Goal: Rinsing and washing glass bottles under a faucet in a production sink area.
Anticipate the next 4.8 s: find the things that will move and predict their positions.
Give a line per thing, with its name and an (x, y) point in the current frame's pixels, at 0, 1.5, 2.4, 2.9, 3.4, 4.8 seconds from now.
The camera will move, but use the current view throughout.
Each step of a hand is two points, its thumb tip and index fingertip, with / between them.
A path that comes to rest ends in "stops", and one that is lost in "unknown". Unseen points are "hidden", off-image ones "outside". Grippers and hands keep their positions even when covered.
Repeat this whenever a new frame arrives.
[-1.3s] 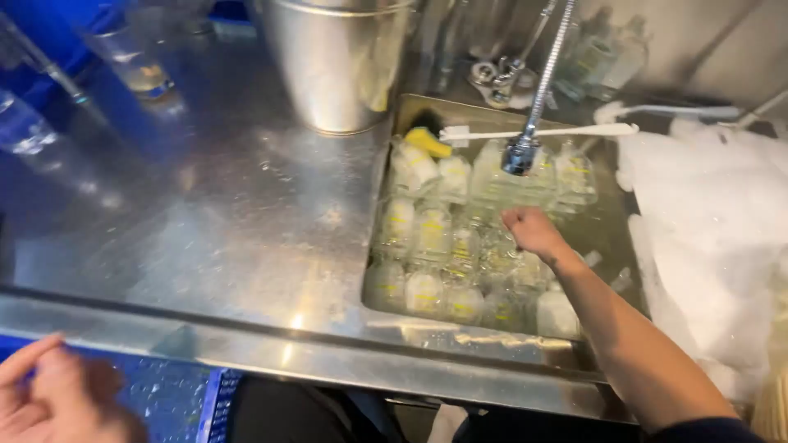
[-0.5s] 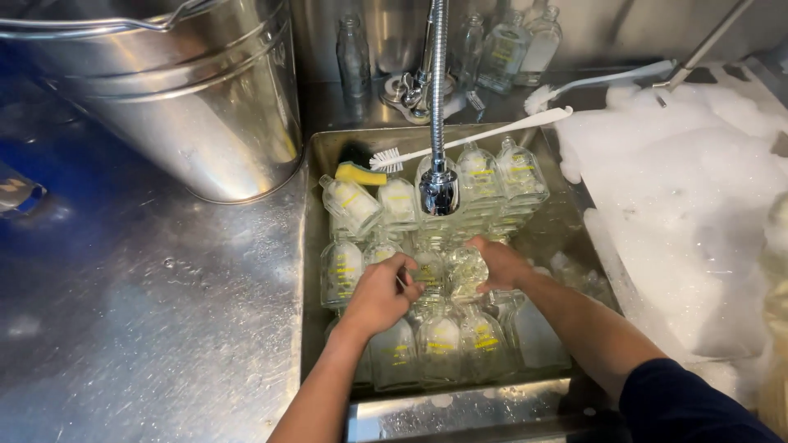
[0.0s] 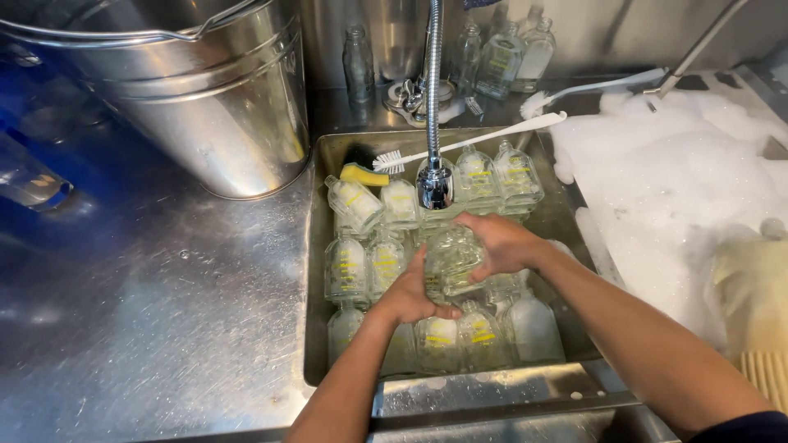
pair of clear glass bottles with yellow print: (453, 261) (393, 271) (417, 269) (422, 261) (430, 259) (424, 255)
left hand: (468, 319)/(429, 246) (414, 279)/(369, 270) (434, 274)/(398, 255) (468, 295)/(414, 245) (454, 280)/(416, 240) (444, 285)/(412, 233)
right hand: (471, 285)/(458, 234) (379, 186)/(381, 185) (434, 215)/(440, 210) (411, 290)/(411, 222) (436, 231)/(427, 213) (437, 205)/(455, 178)

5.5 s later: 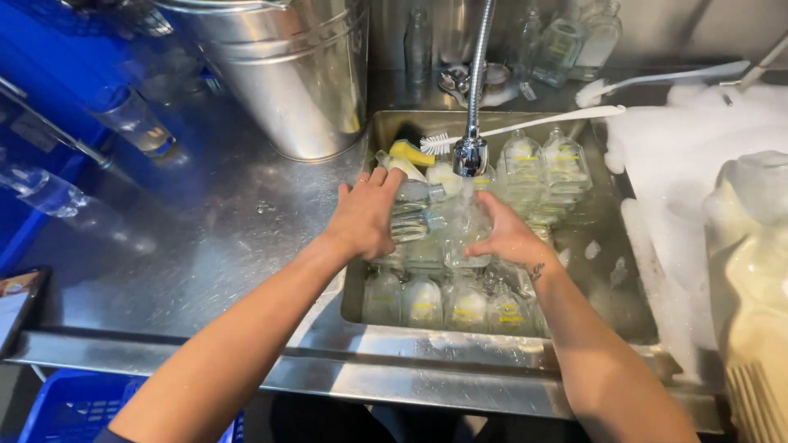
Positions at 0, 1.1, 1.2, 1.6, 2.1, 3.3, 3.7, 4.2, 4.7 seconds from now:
pair of clear glass bottles with yellow print: (404, 209) (407, 181) (407, 180) (407, 174) (404, 170) (396, 157) (399, 151) (396, 141) (396, 134)
left hand: (378, 245)/(397, 188) (386, 197)/(426, 151) (385, 198)/(426, 151) (382, 198)/(426, 148) (383, 197)/(426, 148) (394, 190)/(430, 145) (417, 168)/(435, 140) (425, 176)/(444, 130) (447, 177)/(450, 130)

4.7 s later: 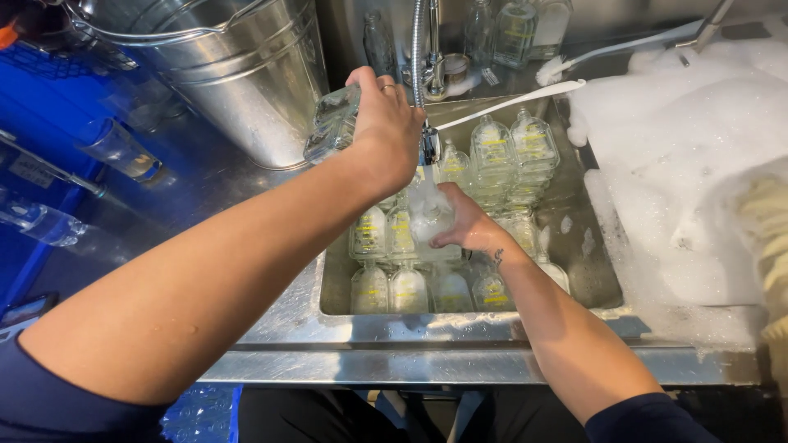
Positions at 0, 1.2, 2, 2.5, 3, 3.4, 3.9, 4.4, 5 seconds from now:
pair of clear glass bottles with yellow print: (347, 129) (338, 167) (329, 165) (330, 166) (329, 169) (327, 170) (301, 188) (366, 217) (419, 214)
pair of clear glass bottles with yellow print: (431, 217) (436, 215) (437, 218) (437, 219) (438, 219) (439, 218) (411, 220) (461, 190) (474, 204)
left hand: (399, 164)/(399, 120) (361, 202)/(387, 179) (353, 199)/(382, 176) (356, 200)/(381, 178) (356, 203)/(381, 183) (354, 204)/(382, 183) (318, 234)/(277, 146) (375, 215)/(336, 190) (439, 248)/(410, 187)
right hand: (428, 244)/(435, 188) (435, 234)/(450, 186) (432, 237)/(446, 191) (430, 238)/(444, 191) (431, 238)/(446, 191) (431, 238)/(446, 192) (417, 183)/(419, 198) (480, 161)/(468, 175) (499, 175)/(481, 178)

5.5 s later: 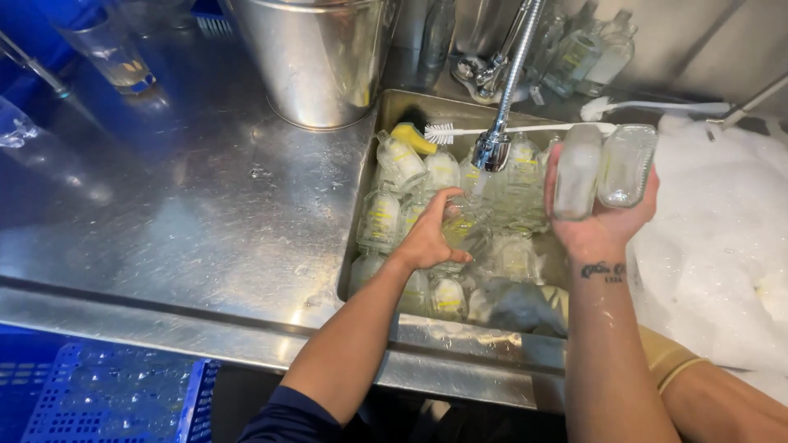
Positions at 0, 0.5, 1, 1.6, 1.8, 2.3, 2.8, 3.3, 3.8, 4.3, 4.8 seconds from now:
pair of clear glass bottles with yellow print: (602, 170) (590, 162) (582, 172) (579, 206) (573, 201) (578, 196) (579, 196) (574, 196) (584, 193) stops
left hand: (474, 261)/(463, 193) (477, 258)/(469, 191) (476, 261)/(469, 188) (479, 260)/(470, 189) (479, 261)/(471, 190) (473, 260)/(467, 192) (472, 261)/(467, 194) (470, 261)/(464, 193) (468, 246)/(456, 184) stops
right hand: (645, 159)/(589, 138) (627, 154)/(587, 131) (628, 157)/(593, 144) (611, 195)/(575, 185) (603, 206)/(573, 196) (622, 199)/(586, 180) (629, 199)/(592, 177) (623, 200)/(591, 180) (626, 193)/(584, 178) stops

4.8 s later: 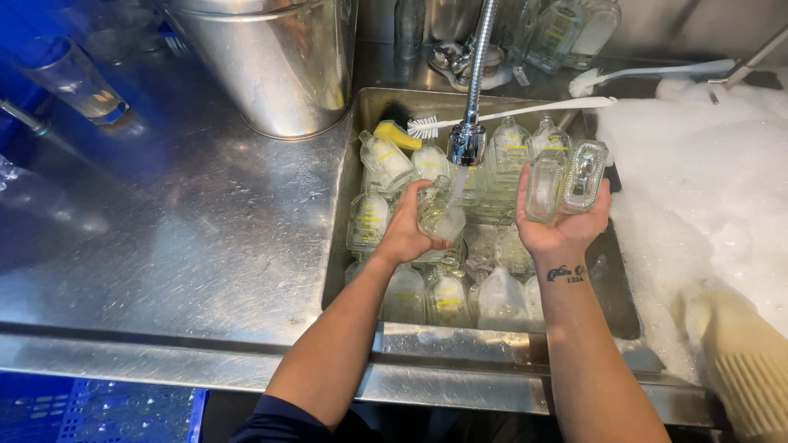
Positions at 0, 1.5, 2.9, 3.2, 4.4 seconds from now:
pair of clear glass bottles with yellow print: (441, 213) (444, 216) (416, 229) (383, 151) (402, 131)
pair of clear glass bottles with yellow print: (564, 181) (562, 182) (501, 212) (460, 228) (454, 226)
left hand: (451, 248)/(432, 183) (450, 248)/(434, 184) (443, 245)/(441, 190) (378, 197)/(425, 189) (408, 159)/(437, 186)
right hand: (611, 177)/(563, 167) (605, 181)/(561, 168) (483, 210)/(508, 164) (445, 252)/(458, 182) (445, 259)/(448, 193)

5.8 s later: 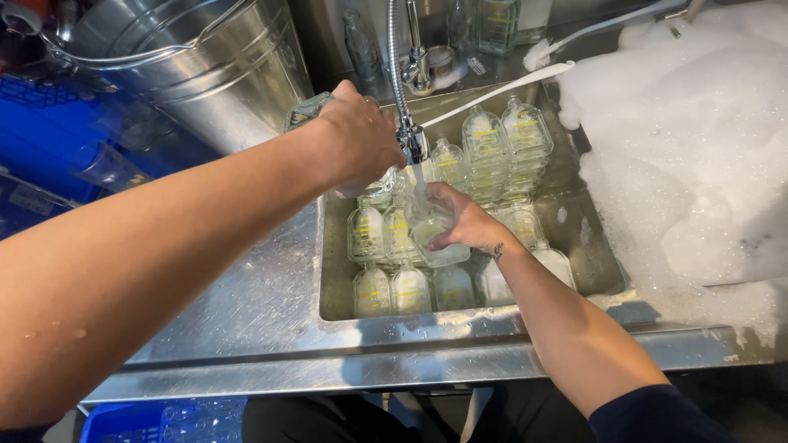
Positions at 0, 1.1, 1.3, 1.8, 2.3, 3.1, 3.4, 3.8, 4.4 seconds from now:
pair of clear glass bottles with yellow print: (332, 133) (335, 118) (331, 119) (335, 178) (191, 238) (180, 239) stops
pair of clear glass bottles with yellow print: (437, 228) (437, 226) (437, 224) (436, 219) (438, 208) (427, 208) (428, 203) (426, 203) (437, 219)
left hand: (352, 168)/(393, 166) (349, 189)/(378, 164) (349, 192)/(375, 164) (338, 201)/(378, 163) (211, 235)/(144, 217) (434, 253)/(409, 177) (446, 236)/(415, 185) (442, 189)/(418, 169) (444, 231)/(467, 185)
right hand: (430, 250)/(424, 193) (427, 243)/(423, 189) (429, 244)/(425, 186) (435, 241)/(431, 190) (432, 230)/(443, 179) (418, 227)/(430, 175) (420, 222)/(435, 173) (426, 162)/(450, 160) (488, 185)/(490, 172)

